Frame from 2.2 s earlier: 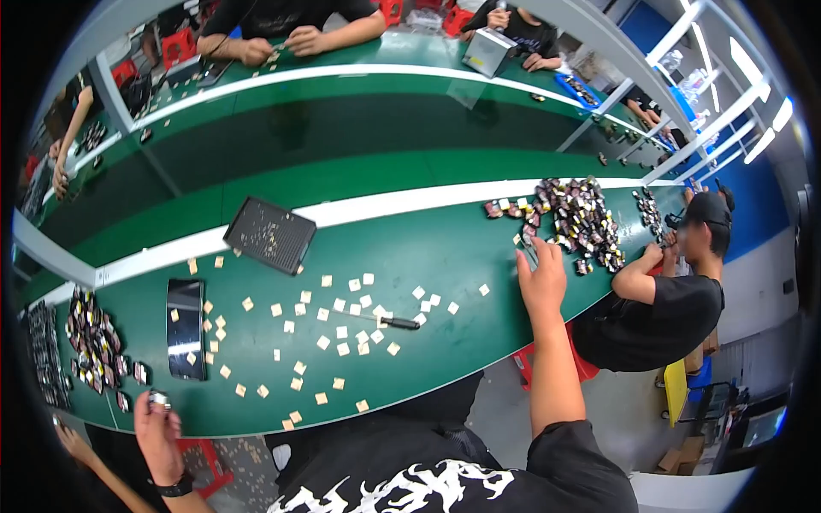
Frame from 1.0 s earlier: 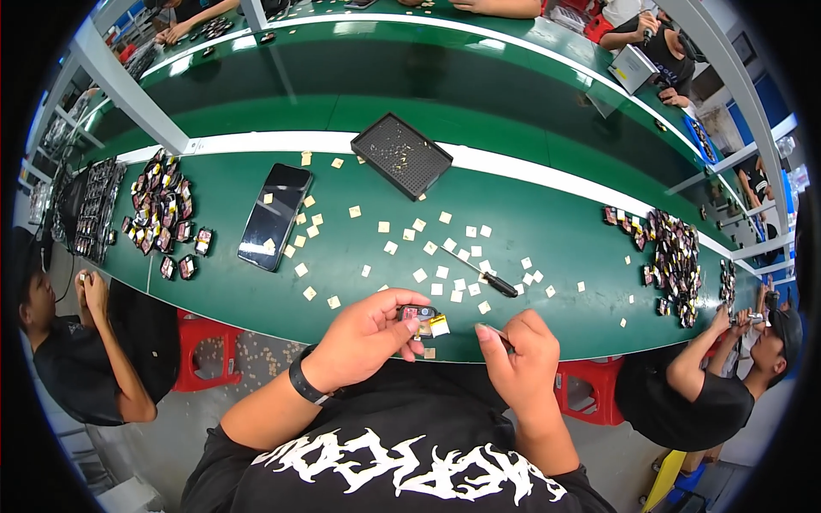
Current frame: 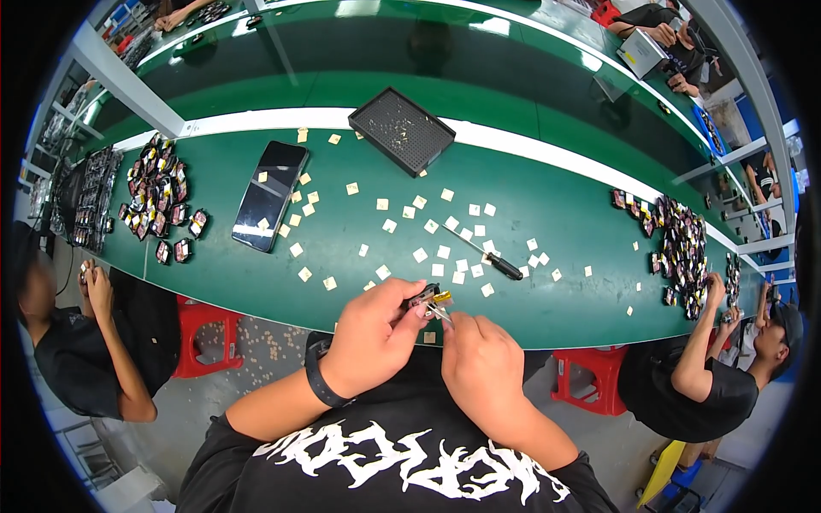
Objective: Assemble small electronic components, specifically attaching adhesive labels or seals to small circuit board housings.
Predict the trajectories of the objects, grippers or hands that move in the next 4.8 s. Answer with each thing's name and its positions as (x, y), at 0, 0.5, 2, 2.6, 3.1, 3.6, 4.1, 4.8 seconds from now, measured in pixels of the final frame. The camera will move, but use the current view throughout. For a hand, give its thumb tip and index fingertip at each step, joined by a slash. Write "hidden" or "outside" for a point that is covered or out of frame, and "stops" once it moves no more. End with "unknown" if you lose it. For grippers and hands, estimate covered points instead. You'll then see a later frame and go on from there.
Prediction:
black circuit board housing: (425, 303) (417, 313) (427, 334) (435, 339) (426, 348) (417, 360) (380, 339) (295, 293)
metal tweezers: (441, 314) (482, 341) (456, 343) (462, 342) (469, 326) (446, 356) (421, 385) hidden
left hand: (415, 310)/(421, 289) (410, 313)/(415, 302) (423, 336)/(425, 322) (428, 346)/(436, 331) (422, 359)/(427, 338) (396, 378)/(418, 345) (374, 358)/(388, 319) (312, 302)/(322, 282)
right hand: (449, 330)/(457, 327) (461, 352)/(465, 337) (449, 352)/(456, 345) (446, 349)/(451, 339) (439, 347)/(456, 330) (444, 388)/(450, 375) (420, 365)/(403, 357) (649, 257)/(662, 248)

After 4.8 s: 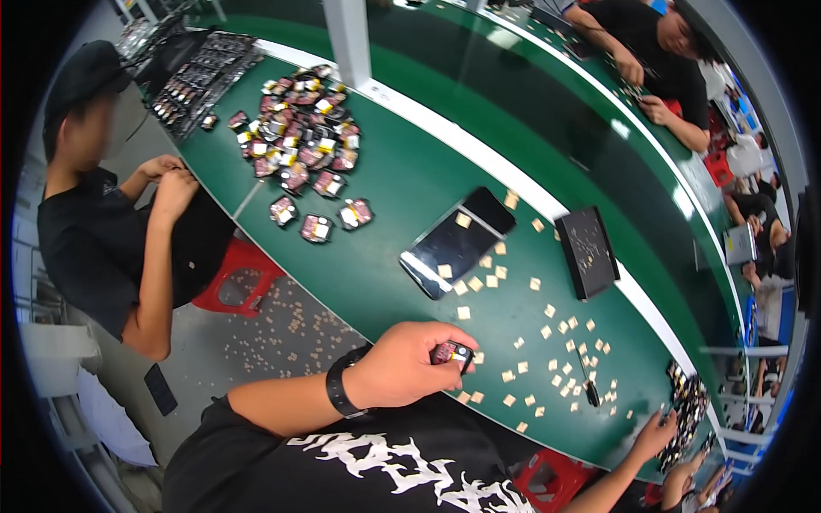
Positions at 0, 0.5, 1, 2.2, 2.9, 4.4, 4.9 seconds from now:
black circuit board housing: (452, 355) (363, 262) (377, 277) stops
black circuit board housing: hidden hidden (645, 390) (500, 405) (496, 429) (505, 418) (502, 429)
metal tweezers: hidden hidden (619, 418) (514, 413) (513, 442) (518, 424) (534, 420)
left hand: (460, 368)/(474, 353) (357, 272)/(365, 252) (366, 255)/(358, 221) (488, 414)/(497, 404) (480, 430)/(487, 435) (486, 423)/(502, 404) (485, 443)/(517, 416)
right hand: (662, 413)/(674, 411) (669, 400)/(676, 392) (634, 404)/(645, 395) (522, 425)/(533, 419) (484, 455)/(510, 422) (507, 421)/(501, 419) (491, 430)/(494, 422)

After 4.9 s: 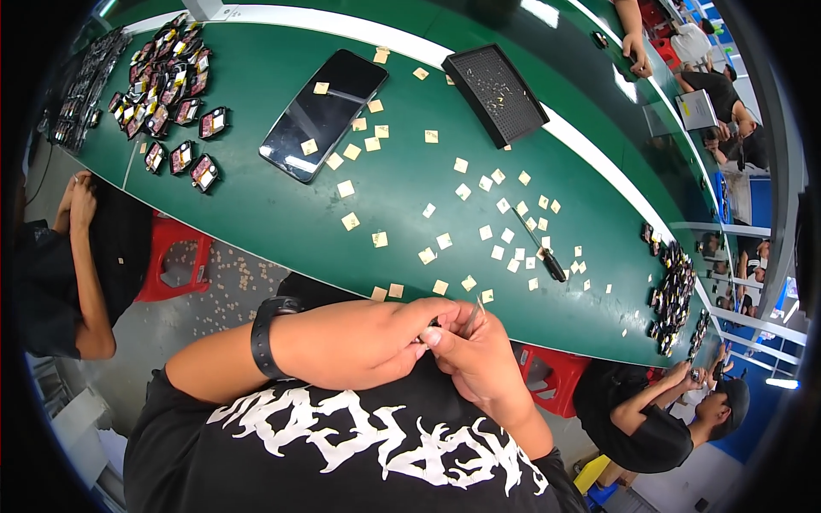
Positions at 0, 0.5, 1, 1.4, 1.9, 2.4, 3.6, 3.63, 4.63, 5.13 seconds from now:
black circuit board housing: (431, 331) (449, 336) (457, 350) (271, 175) (231, 145) stops
black circuit board housing: (647, 232) (647, 232) (647, 232) (647, 232) (649, 231) (508, 305) (504, 311) (501, 310) (494, 309) (490, 312)
metal tweezers: (480, 312) (500, 345) (508, 354) hidden hidden hidden (491, 314) (491, 315) (492, 315) (518, 315)
left hand: (420, 353)/(454, 309) (427, 348)/(464, 314) (414, 364)/(479, 319) (254, 170)/(260, 171) (213, 123)/(202, 132) (478, 306)/(494, 264) (463, 306)/(496, 277) (463, 305)/(493, 277) (463, 308)/(487, 285) (456, 315)/(483, 286)
right hand: (426, 334)/(431, 323) (455, 347)/(462, 334) (457, 359)/(471, 342) (618, 275)/(627, 273) (643, 245)/(641, 221) (506, 329)/(505, 290) (496, 326)/(514, 326) (495, 328)/(512, 326) (486, 321)/(494, 317) (483, 311)/(491, 306)

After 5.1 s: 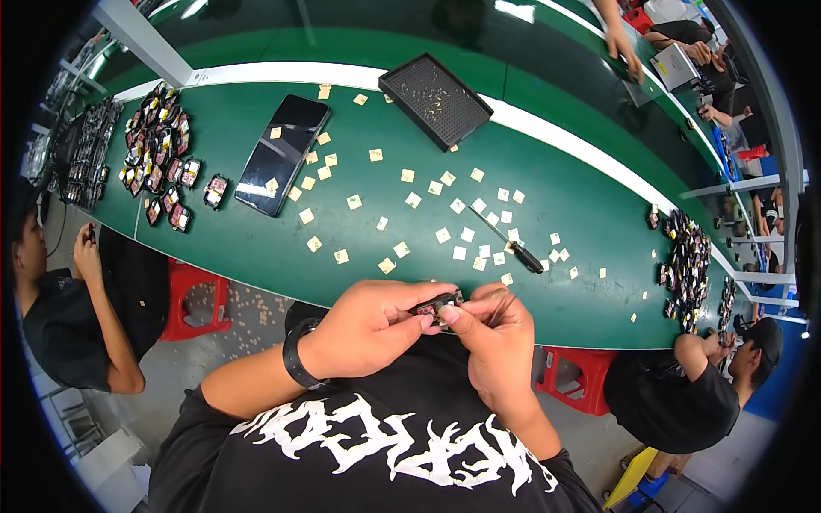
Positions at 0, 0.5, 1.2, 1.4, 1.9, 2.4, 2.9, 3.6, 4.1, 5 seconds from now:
black circuit board housing: (439, 309) (432, 312) (446, 341) (448, 341) (242, 196) (213, 186) stops
black circuit board housing: (653, 218) (653, 218) (653, 218) (653, 218) (653, 218) (645, 219) (467, 270) (441, 285) (450, 298) (440, 306)
metal tweezers: (488, 312) (495, 324) (507, 346) (506, 349) (500, 332) (494, 315) (488, 299) (477, 305) (469, 309) (471, 312)
left hand: (422, 318)/(447, 287) (426, 317)/(444, 286) (422, 351)/(462, 311) (422, 352)/(463, 312) (232, 206)/(241, 188) (203, 177)/(200, 167) (432, 289)/(443, 227) (437, 301)/(455, 246) (442, 309)/(465, 273) (431, 316)/(454, 288)
right hand: (449, 311)/(458, 306) (444, 310)/(454, 305) (461, 348)/(474, 333) (457, 347)/(473, 333) (603, 241)/(611, 237) (640, 226)/(658, 206) (470, 297)/(496, 248) (473, 320)/(489, 310) (474, 327)/(487, 321) (457, 318)/(463, 306)

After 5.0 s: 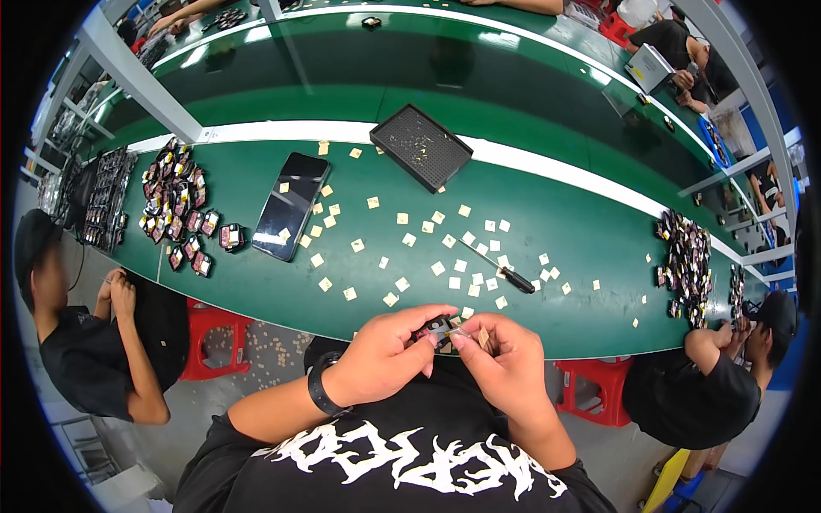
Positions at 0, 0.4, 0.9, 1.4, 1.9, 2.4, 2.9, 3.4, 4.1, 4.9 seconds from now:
black circuit board housing: (437, 331) (441, 335) (441, 337) (429, 350) (432, 358) (434, 355) (438, 366) (445, 373) (456, 379) (451, 395)
metal tweezers: (467, 335) (467, 344) (473, 349) (490, 341) (490, 362) (493, 352) (506, 397) (478, 412) (458, 405) (469, 419)
left hand: (431, 341)/(451, 315) (431, 349)/(458, 311) (432, 355)/(461, 307) (421, 359)/(452, 327) (421, 374)/(438, 348) (430, 365)/(446, 344) (429, 373)/(447, 353) (418, 395)/(453, 353) (424, 398)/(465, 356) (413, 411)/(458, 379)
right hand: (455, 341)/(460, 330) (450, 344)/(456, 333) (451, 349)/(457, 346) (441, 348)/(461, 338) (448, 363)/(449, 348) (469, 370)/(467, 345) (485, 399)/(503, 388) (490, 415)/(493, 397) (488, 417)/(484, 403) (496, 432)/(493, 416)

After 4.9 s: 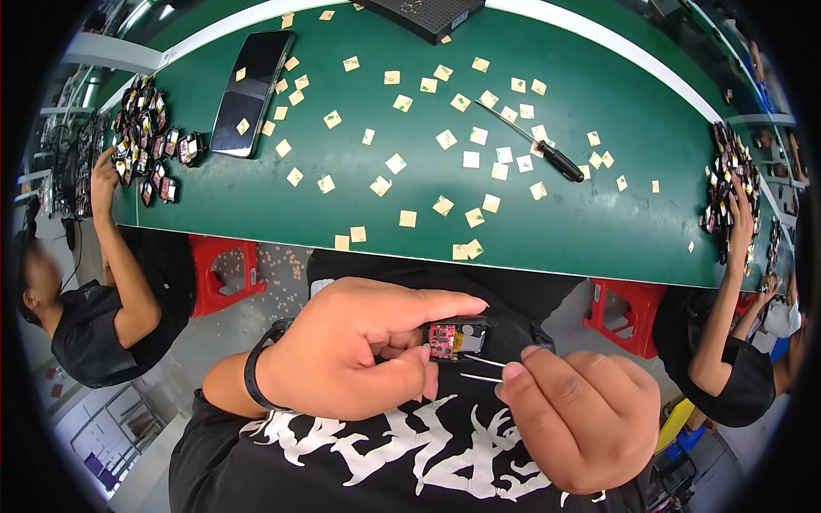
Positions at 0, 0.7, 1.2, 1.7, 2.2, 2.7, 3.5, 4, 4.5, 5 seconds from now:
black circuit board housing: (458, 339) (447, 351) (444, 352) (442, 351) (438, 351) (440, 354) (440, 359) (436, 339) (431, 308) (419, 301)
metal tweezers: (488, 371) (467, 370) (465, 379) (460, 374) (451, 374) (455, 378) (459, 386) (505, 375) hidden hidden
left hand: (407, 353)/(474, 305) (413, 358)/(466, 322) (402, 361)/(469, 326) (404, 362)/(467, 326) (398, 361)/(465, 328) (398, 361)/(464, 331) (397, 368)/(463, 335) (421, 359)/(461, 316) (425, 329)/(456, 293) (408, 314)/(446, 269)
right hand: (525, 389)/(523, 370) (508, 395)/(497, 370) (515, 399)/(501, 375) (503, 398)/(493, 368) (498, 393)/(489, 388) (500, 404)/(495, 389) (500, 411)/(491, 382) (533, 386)/(524, 383) (593, 300)/(600, 280) (432, 291)/(435, 264)

